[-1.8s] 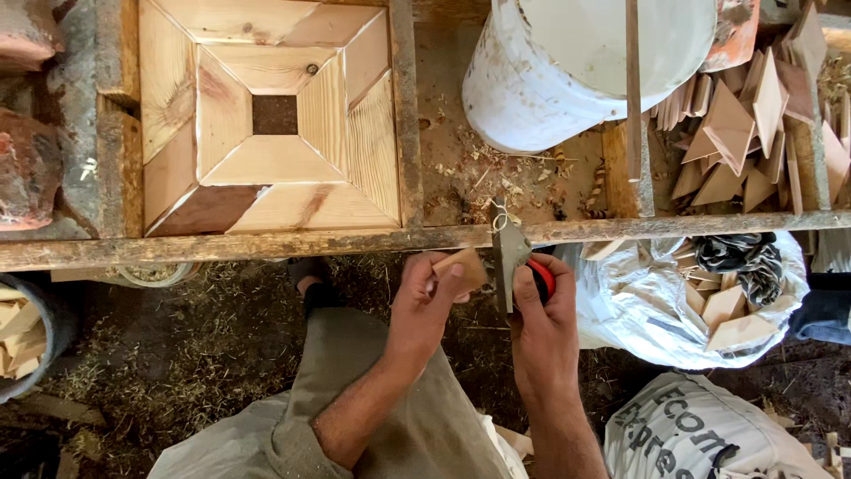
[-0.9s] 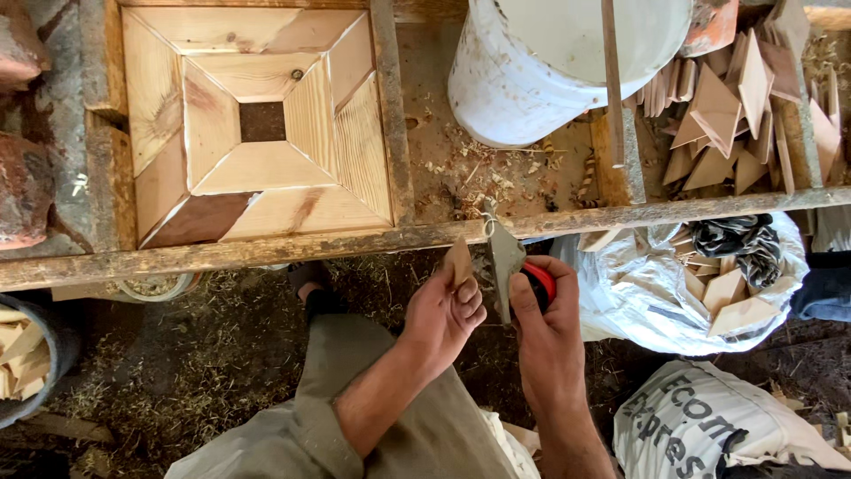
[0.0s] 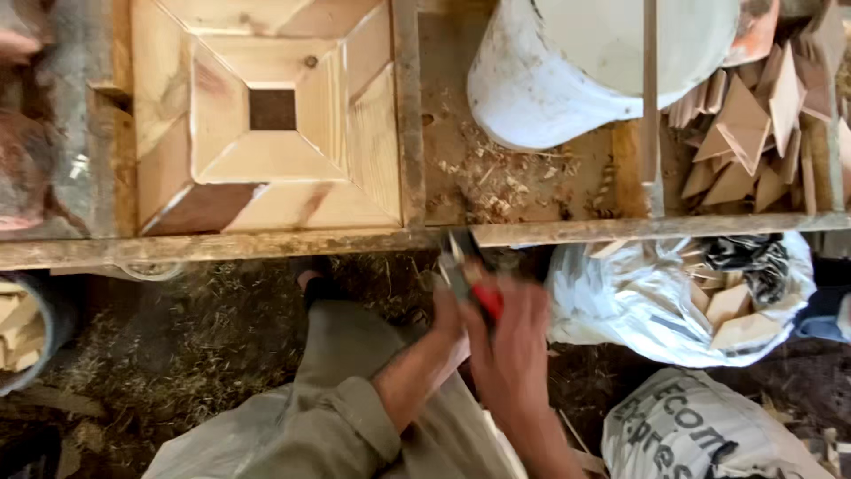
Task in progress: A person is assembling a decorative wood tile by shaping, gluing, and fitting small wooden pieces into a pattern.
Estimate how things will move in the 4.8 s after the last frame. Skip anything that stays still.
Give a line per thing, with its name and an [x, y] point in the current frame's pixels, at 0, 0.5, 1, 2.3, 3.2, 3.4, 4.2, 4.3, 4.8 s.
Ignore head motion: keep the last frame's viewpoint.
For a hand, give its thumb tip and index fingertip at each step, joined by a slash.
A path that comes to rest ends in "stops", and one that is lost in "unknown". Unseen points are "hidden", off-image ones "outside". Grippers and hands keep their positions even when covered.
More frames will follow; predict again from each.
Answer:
small square wood piece: hidden hidden [450, 277] [262, 94] [266, 97] [256, 92] [292, 146] [316, 173] [422, 249]
red and black hand plane: [472, 282] [461, 282] [507, 210] [514, 189] stops
long wooden glue stick: [650, 77] [650, 77] [650, 77] [650, 77] [650, 77] [650, 77] [650, 77] [650, 77] outside
left hand: [453, 253]/[476, 271] [464, 250]/[480, 272] [461, 258]/[445, 305] [239, 146]/[245, 93] [243, 144]/[240, 88] [241, 129]/[232, 78] [272, 158]/[274, 164] [309, 180]/[306, 185] [410, 255]/[401, 252]
right hand: [467, 308]/[481, 289] [472, 309]/[480, 294] [484, 227]/[500, 192] [280, 110]/[291, 117] [281, 106]/[284, 108] [263, 109]/[280, 106] [453, 160]/[464, 80] [609, 17]/outside outside

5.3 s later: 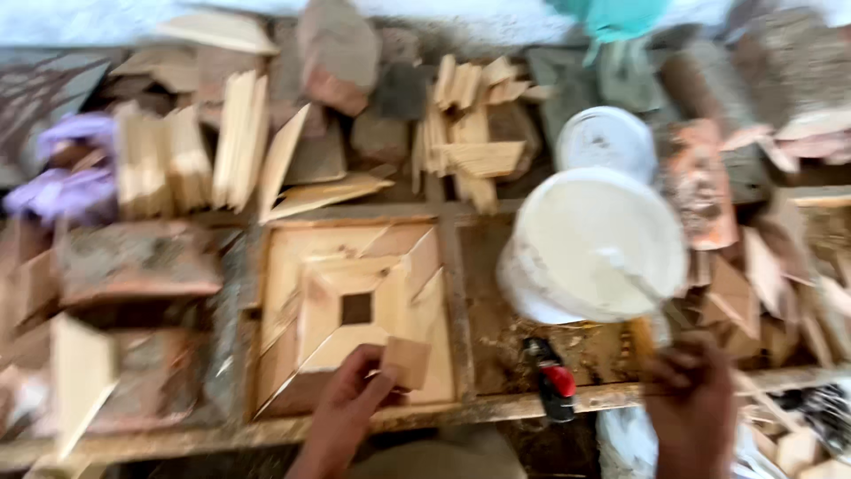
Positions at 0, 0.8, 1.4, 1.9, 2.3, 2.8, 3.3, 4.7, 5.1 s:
small square wood piece: [404, 363] [479, 332] [484, 338] [466, 360] [479, 368] [455, 330] [468, 344] [455, 325] [425, 328]
long wooden glue stick: [678, 319] [549, 339] [586, 360] [547, 399] [556, 380] [536, 353] [538, 358] [558, 337] [648, 271]
left hand: [393, 371]/[395, 367] [458, 341]/[471, 298] [462, 343]/[474, 299] [460, 341]/[478, 294] [472, 352]/[482, 296] [452, 336]/[456, 313] [460, 340]/[485, 331] [439, 326]/[454, 321] [427, 331]/[424, 308]
right hand: [696, 334]/[708, 353] [579, 342]/[567, 353] [612, 390]/[593, 359] [587, 389]/[565, 387] [590, 392]/[570, 379] [564, 362]/[548, 351] [567, 364]/[549, 370] [587, 339]/[571, 332] [636, 247]/[637, 226]

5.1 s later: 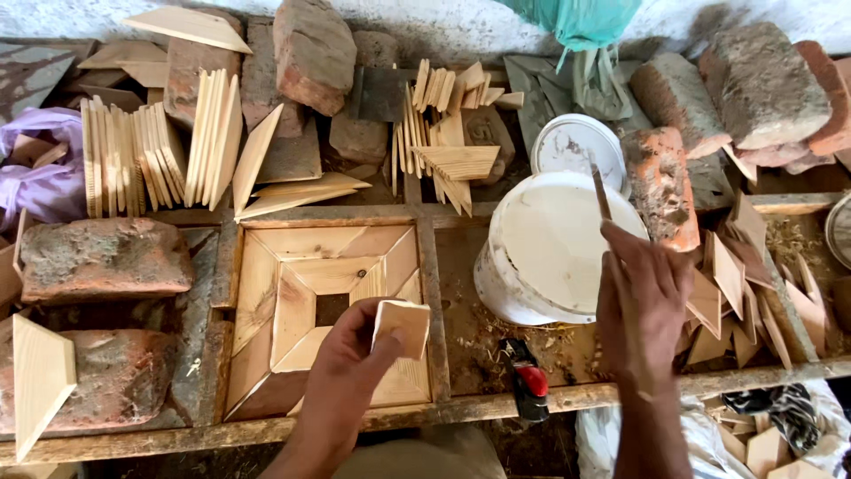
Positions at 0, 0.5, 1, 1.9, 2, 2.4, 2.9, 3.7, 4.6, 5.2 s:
small square wood piece: [402, 329] [363, 339] [338, 315] [328, 302] stops
long wooden glue stick: [618, 273] [598, 250] stops
left hand: [402, 331]/[401, 308] [353, 340]/[349, 299] [275, 388]/[276, 356] [292, 376]/[298, 351] [297, 370]/[302, 351] [281, 391]/[291, 386] [299, 427]/[325, 405] [364, 375]/[388, 301] [364, 400]/[402, 320] [368, 395]/[409, 306]
right hand: [606, 249]/[607, 229] [407, 354]/[414, 324] [337, 317]/[348, 331] [314, 348]/[340, 299] [316, 351]/[342, 302] [379, 389]/[399, 336] [383, 405]/[405, 347] [381, 399]/[402, 342] [387, 278]/[394, 261] [384, 259]/[399, 231]

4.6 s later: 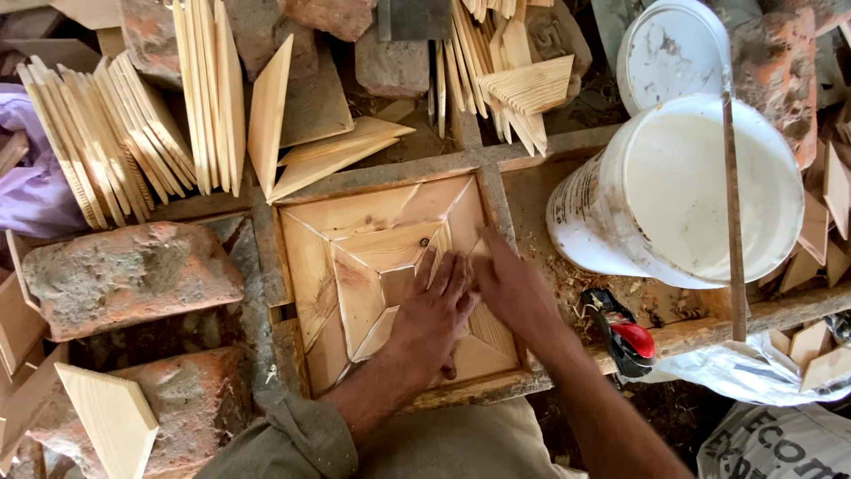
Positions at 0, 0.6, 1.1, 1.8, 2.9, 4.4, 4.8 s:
left hand: [448, 378]/[473, 291] [454, 375]/[484, 278] [454, 372]/[476, 285] [449, 357]/[441, 280] [450, 375]/[438, 285] [442, 377]/[433, 328] [441, 374]/[433, 328]
right hand: [468, 260]/[468, 236] [450, 230]/[456, 189] [443, 249]/[445, 208] [483, 295]/[459, 265] [449, 304]/[464, 244] [500, 346]/[472, 326] [504, 372]/[483, 348]

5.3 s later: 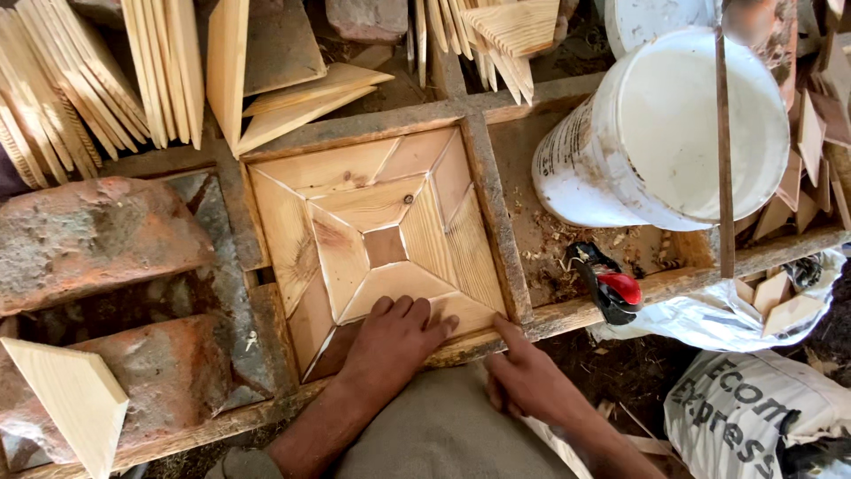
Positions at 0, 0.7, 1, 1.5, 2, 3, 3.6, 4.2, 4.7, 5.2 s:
left hand: [433, 337]/[451, 320] [412, 371]/[421, 347] [411, 369]/[423, 343] [342, 406]/[345, 370] [338, 397]/[348, 373] [338, 390]/[333, 370] [311, 390]/[306, 372] [278, 397]/[282, 381] [274, 401]/[280, 385] [284, 399]/[288, 385]
right hand: [489, 360]/[491, 316] [485, 364]/[483, 302] [454, 353]/[469, 290] [366, 352]/[428, 292] [487, 348]/[501, 308] [358, 329]/[369, 264] [327, 397]/[329, 316] [306, 401]/[339, 319] [313, 409]/[303, 356] [420, 295]/[413, 243]

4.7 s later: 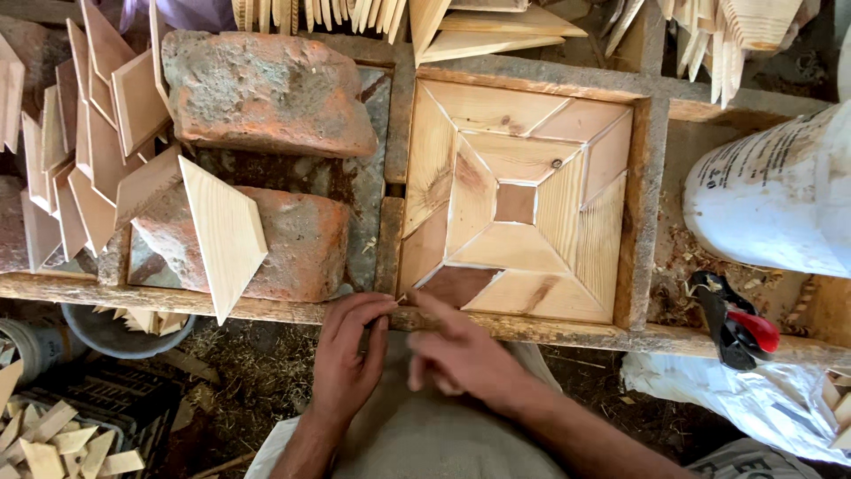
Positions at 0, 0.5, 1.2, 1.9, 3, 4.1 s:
left hand: [383, 318]/[393, 305] [389, 320]/[398, 308] [392, 318]/[403, 307] [392, 313]/[404, 303] [396, 315]/[406, 304] [426, 194]/[428, 145]
right hand: [415, 340]/[408, 288] [551, 270]/[554, 217] [529, 242]/[554, 181] [464, 244]/[455, 184] [486, 218]/[452, 185] [466, 122]/[434, 111]

